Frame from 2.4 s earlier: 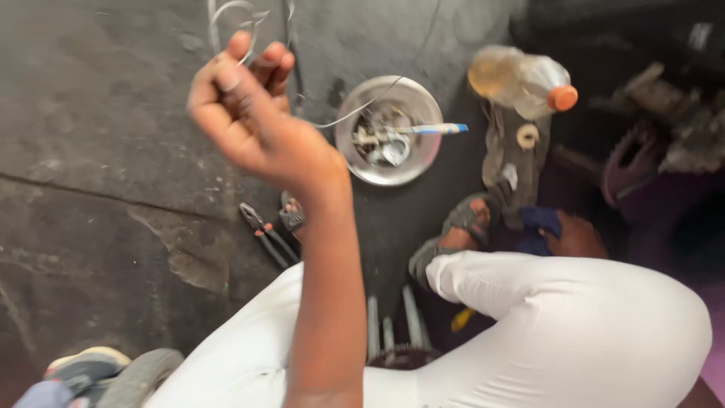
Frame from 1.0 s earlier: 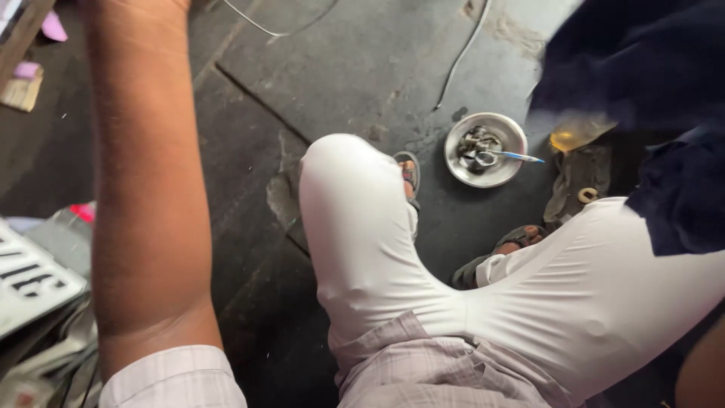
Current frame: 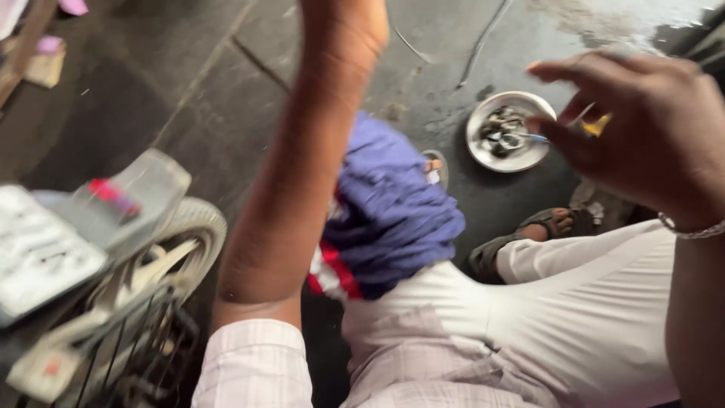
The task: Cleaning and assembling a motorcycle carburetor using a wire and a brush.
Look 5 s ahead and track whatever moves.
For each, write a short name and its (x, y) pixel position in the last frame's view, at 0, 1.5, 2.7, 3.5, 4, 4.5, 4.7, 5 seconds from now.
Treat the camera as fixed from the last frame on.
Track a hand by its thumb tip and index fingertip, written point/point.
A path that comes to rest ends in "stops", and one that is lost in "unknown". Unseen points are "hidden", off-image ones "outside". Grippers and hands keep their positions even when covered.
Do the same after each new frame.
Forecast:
metal carburetor body: (500, 128) (500, 128) (493, 157) (530, 27) (533, 53) (530, 69) (530, 71) (538, 61)
long thin steel wire: (410, 48) (545, 9) (642, 51) (592, 152) (648, 96) (644, 83) (641, 84) (636, 82)
left hand: outside outside (495, 150)/(510, 150) (559, 42)/outside (568, 52)/outside (566, 67)/outside (566, 70)/outside (590, 59)/outside
right hand: (528, 126)/(534, 76) (623, 17)/(600, 13) outside outside (693, 54)/(689, 38) (675, 61)/(703, 22) (671, 66)/(698, 24) (677, 64)/(696, 31)

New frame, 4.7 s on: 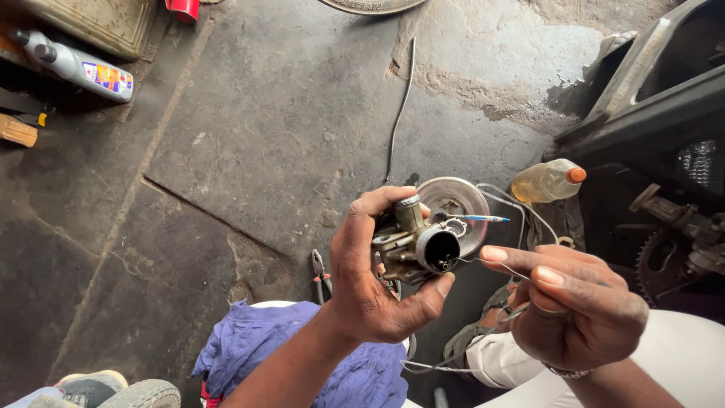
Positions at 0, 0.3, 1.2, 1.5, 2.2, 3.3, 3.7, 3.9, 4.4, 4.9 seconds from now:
metal carburetor body: (417, 241) (419, 244) (415, 247) (419, 221) (421, 220) (435, 216) (446, 221) (445, 224) (446, 222) (463, 209)
long thin steel wire: (512, 314) (506, 314) (507, 306) (494, 305) (501, 203) (476, 278) (476, 274) (479, 281) (460, 261) (480, 265)
left hand: (442, 277)/(405, 198) (460, 272)/(395, 204) (473, 270)/(385, 225) (457, 243)/(425, 198) (421, 255)/(429, 246) (438, 251)/(437, 209) (442, 222)/(444, 220) (434, 219)/(439, 224) (422, 207)/(436, 213) (450, 231)/(447, 181)
right hand: (537, 280)/(547, 258) (540, 293)/(548, 260) (557, 275)/(564, 245) (520, 263)/(522, 243) (445, 262)/(432, 252) (471, 204)/(475, 197) (469, 205)/(476, 198) (472, 205)/(479, 197) (496, 171)/(500, 178) (529, 168)/(528, 168)

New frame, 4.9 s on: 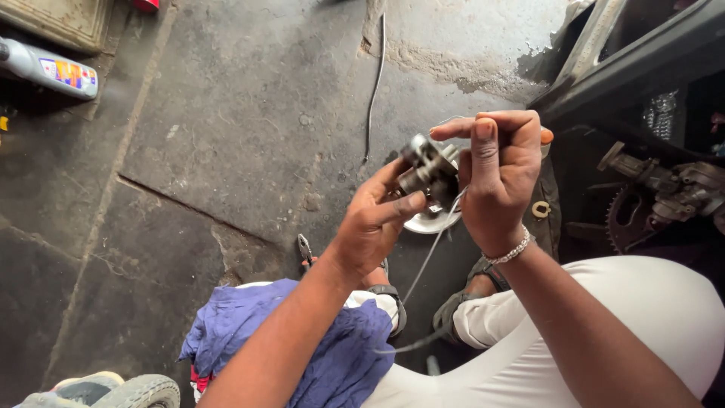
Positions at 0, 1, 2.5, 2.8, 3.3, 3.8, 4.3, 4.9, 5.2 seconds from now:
metal carburetor body: (429, 171) (386, 188) (393, 191) (392, 190) (386, 190) (387, 191) (386, 189) (390, 193) (391, 194)
long thin steel wire: (447, 221) (459, 235) (435, 241) (426, 229) (423, 238) (408, 237) (406, 242) (400, 274) (412, 271)
left hand: (417, 191)/(414, 147) (411, 191)/(382, 150) (405, 200)/(392, 160) (405, 203)/(393, 161) (403, 203)/(389, 164) (403, 202)/(391, 166) (408, 199)/(387, 163) (405, 210)/(393, 169) (409, 214)/(395, 171)
right hand: (486, 123)/(485, 124) (471, 194)/(491, 179) (431, 177)/(445, 177) (419, 171)/(442, 167) (425, 169)/(418, 163) (418, 168)/(405, 161) (445, 158)/(427, 153) (437, 149)/(440, 146) (430, 154)/(435, 150)

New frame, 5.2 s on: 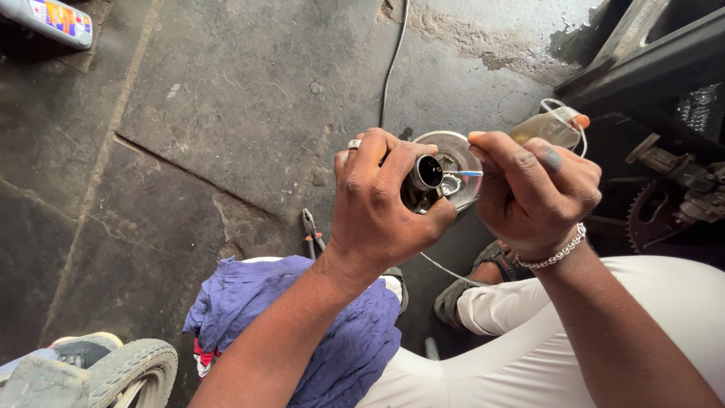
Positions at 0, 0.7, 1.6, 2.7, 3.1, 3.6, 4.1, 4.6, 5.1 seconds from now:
left hand: (440, 202)/(430, 152) (444, 196)/(431, 155) (454, 195)/(439, 159) (453, 196)/(439, 162) (458, 195)/(439, 166) (457, 199)/(441, 165) (454, 198)/(436, 166) (445, 204)/(438, 164) (452, 198)/(438, 164)
right hand: (475, 136)/(482, 132) (464, 158)/(449, 147) (475, 161)/(456, 148) (465, 155)/(461, 143) (470, 160)/(459, 147) (472, 157)/(462, 147) stops

